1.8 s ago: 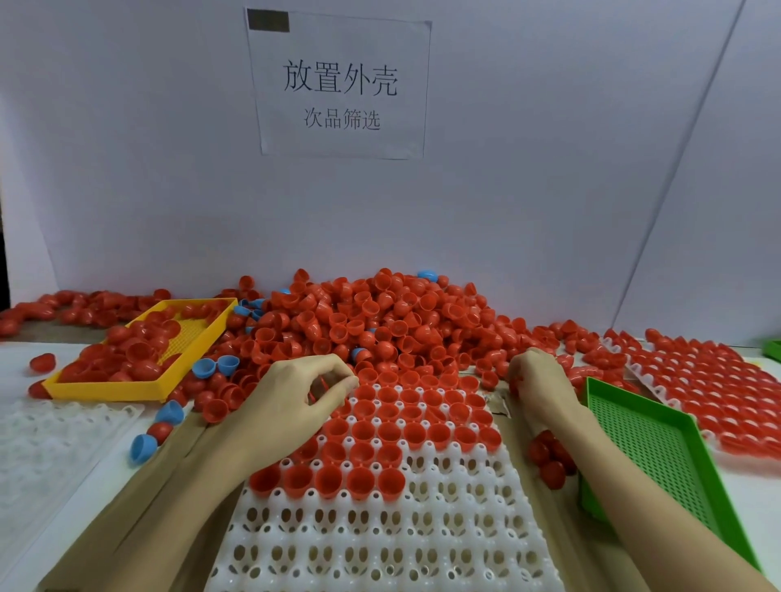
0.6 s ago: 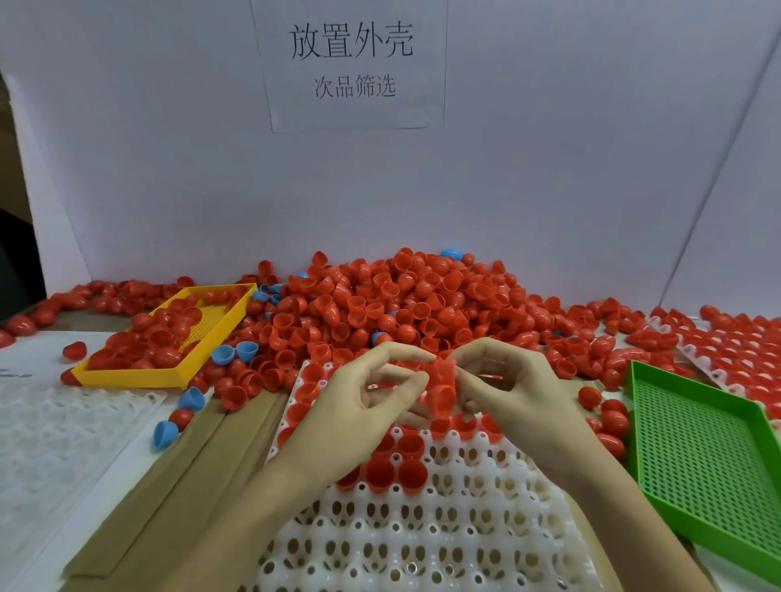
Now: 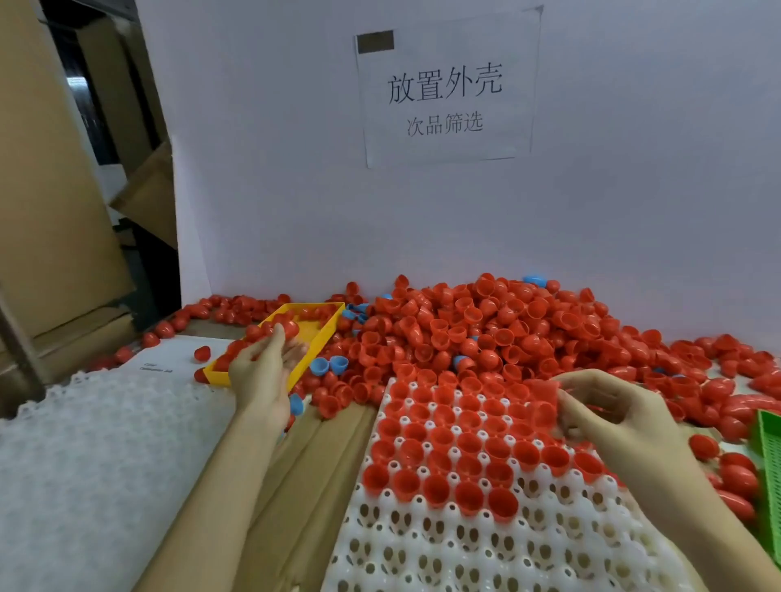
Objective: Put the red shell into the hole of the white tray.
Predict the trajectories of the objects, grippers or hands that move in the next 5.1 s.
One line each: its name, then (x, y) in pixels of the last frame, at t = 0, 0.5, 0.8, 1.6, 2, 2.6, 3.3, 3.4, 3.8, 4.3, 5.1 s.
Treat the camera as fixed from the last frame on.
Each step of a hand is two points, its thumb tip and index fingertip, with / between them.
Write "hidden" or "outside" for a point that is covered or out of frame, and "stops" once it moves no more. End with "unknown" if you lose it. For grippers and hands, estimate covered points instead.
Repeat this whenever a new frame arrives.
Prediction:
pair of red shells: (542, 404) (544, 407) (540, 422) (541, 473) (533, 499) stops
pair of red shells: hidden hidden hidden hidden hidden hidden hidden (607, 375) (595, 386) (557, 419) (573, 447)
left hand: (283, 325)/(291, 334) (401, 331)/(408, 338) (560, 451)/(556, 407) (465, 365)/(482, 371) (448, 357)/(474, 381) (441, 356)/(464, 384) (445, 355)/(468, 389) (447, 356)/(470, 391) (499, 403)/(509, 392) (524, 405)/(532, 404) (511, 392)/(520, 401)
right hand: (554, 396)/(544, 392) (554, 398)/(546, 398) (550, 401)/(539, 389) (541, 474)/(537, 470) (524, 496)/(520, 480) (587, 386)/(575, 388) (618, 387)/(602, 378) (604, 381)/(597, 371) (608, 378)/(581, 372) (572, 393)/(540, 412) (571, 442)/(568, 432)

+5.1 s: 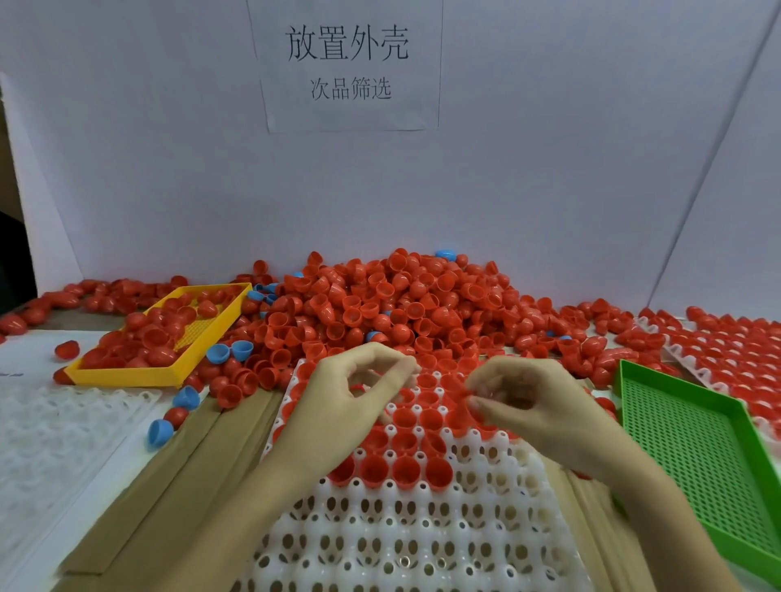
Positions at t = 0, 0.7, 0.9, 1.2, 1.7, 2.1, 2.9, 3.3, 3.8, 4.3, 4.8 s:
pair of red shells: (470, 409) (467, 463) stops
red shell: hidden hidden hidden hidden (517, 348) (425, 375) hidden hidden hidden hidden hidden
red shell piece: hidden hidden hidden hidden hidden hidden hidden hidden (508, 341) (404, 369) (263, 362)
left hand: (410, 363)/(420, 370) (399, 361)/(406, 388) (395, 355)/(404, 384) (379, 343)/(391, 378) (375, 340)/(386, 374) (423, 390)/(418, 341) (247, 341)/(234, 328) (359, 365)/(358, 370) (369, 365)/(372, 367) (411, 383)/(412, 351) (218, 330)/(198, 320)
right hand: (468, 405)/(465, 396) (455, 461)/(458, 456) (466, 423)/(469, 433) (546, 349)/(521, 339) (516, 351)/(514, 347) (434, 376)/(432, 362) (502, 361)/(488, 362) (555, 370)/(529, 353) (502, 340)/(507, 331) (451, 358)/(431, 366) (469, 359)/(450, 371)

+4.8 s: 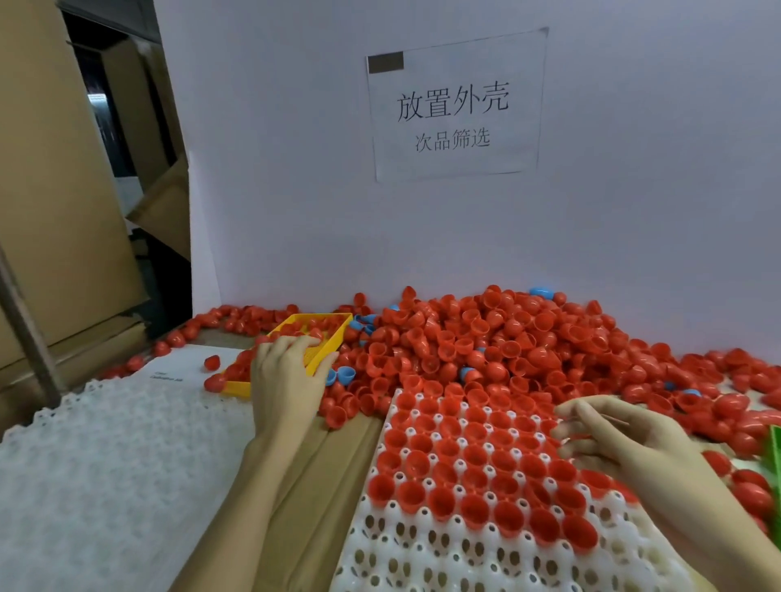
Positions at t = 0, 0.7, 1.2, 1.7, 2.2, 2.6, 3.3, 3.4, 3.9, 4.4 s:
red shell piece: (371, 389) (220, 366) stops
pair of red shells: hidden hidden (595, 377) (569, 392) (510, 418) (530, 426) (611, 530) stops
left hand: (332, 356)/(316, 346) (462, 401)/(458, 409) (474, 410)/(468, 419) (515, 419)/(513, 379) (509, 412)/(508, 386) (519, 406)/(518, 387) (469, 372)/(488, 400) (469, 373)/(489, 401) (467, 368)/(485, 399) (459, 362)/(478, 396)
right hand: (580, 407)/(558, 418) (616, 389)/(598, 380) (599, 394)/(581, 372) (588, 383)/(579, 369) (554, 404)/(537, 396) (551, 442)/(542, 426) (597, 521)/(600, 514) (594, 521)/(596, 515) (594, 407)/(600, 403) (597, 424)/(587, 419)

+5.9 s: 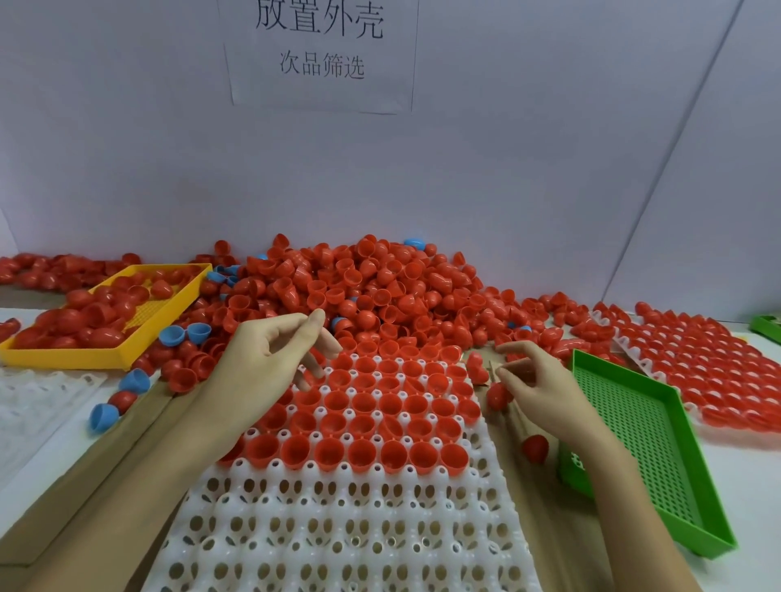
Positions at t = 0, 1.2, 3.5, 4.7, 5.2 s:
pair of red shells: hidden (401, 373) hidden (480, 447) (480, 447)
pair of red shells: hidden hidden (290, 371) (203, 503) (203, 503)
left hand: (320, 310)/(342, 348) (401, 374)/(401, 337) (277, 294)/(291, 326) (228, 283)/(271, 336) (237, 284)/(280, 336)
right hand: (498, 369)/(495, 351) (415, 379)/(423, 352) (306, 376)/(297, 361) (465, 354)/(441, 331) (464, 339)/(460, 325)

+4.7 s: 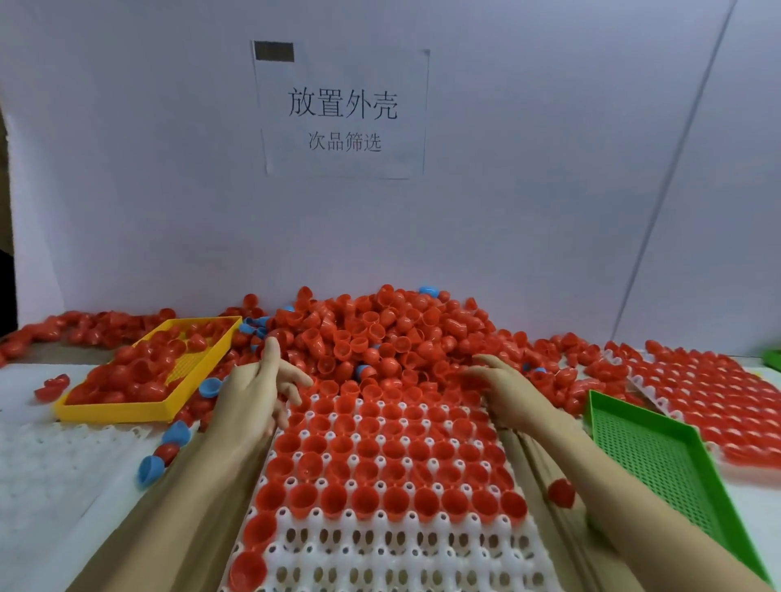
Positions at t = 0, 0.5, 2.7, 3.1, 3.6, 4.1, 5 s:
pair of red shells: hidden (482, 376) (412, 427) (361, 458) (291, 554) stops
left hand: (272, 339)/(307, 386) (281, 341)/(318, 386) (416, 422)/(418, 398) (348, 366)/(351, 373) (293, 343)/(315, 378) (306, 339)/(331, 378) (310, 340)/(334, 383)
right hand: (485, 398)/(460, 375) (483, 383)/(478, 369) (441, 432)/(430, 399) (368, 451)/(365, 443) (296, 547)/(303, 534) (518, 391)/(492, 365) (509, 409)/(501, 405)

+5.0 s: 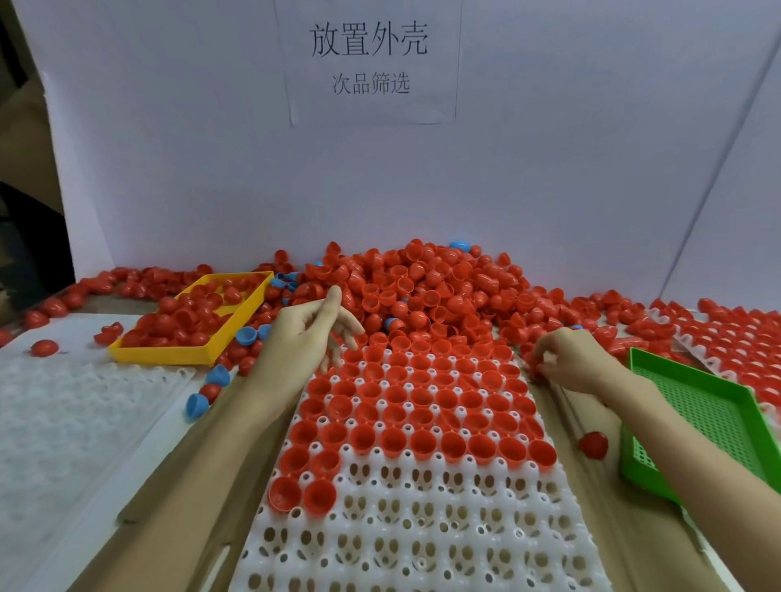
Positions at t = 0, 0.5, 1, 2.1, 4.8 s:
pair of red shells: (536, 360) (449, 360) (436, 356) (355, 483) (355, 483)
left hand: (337, 286)/(361, 329) (439, 373)/(443, 337) (435, 361)/(435, 330) (322, 297)/(343, 313) (416, 373)/(415, 373)
right hand: (540, 364)/(532, 361) (461, 367)/(452, 351) (456, 369)/(453, 353) (394, 372)/(392, 417) (430, 404)/(414, 390)

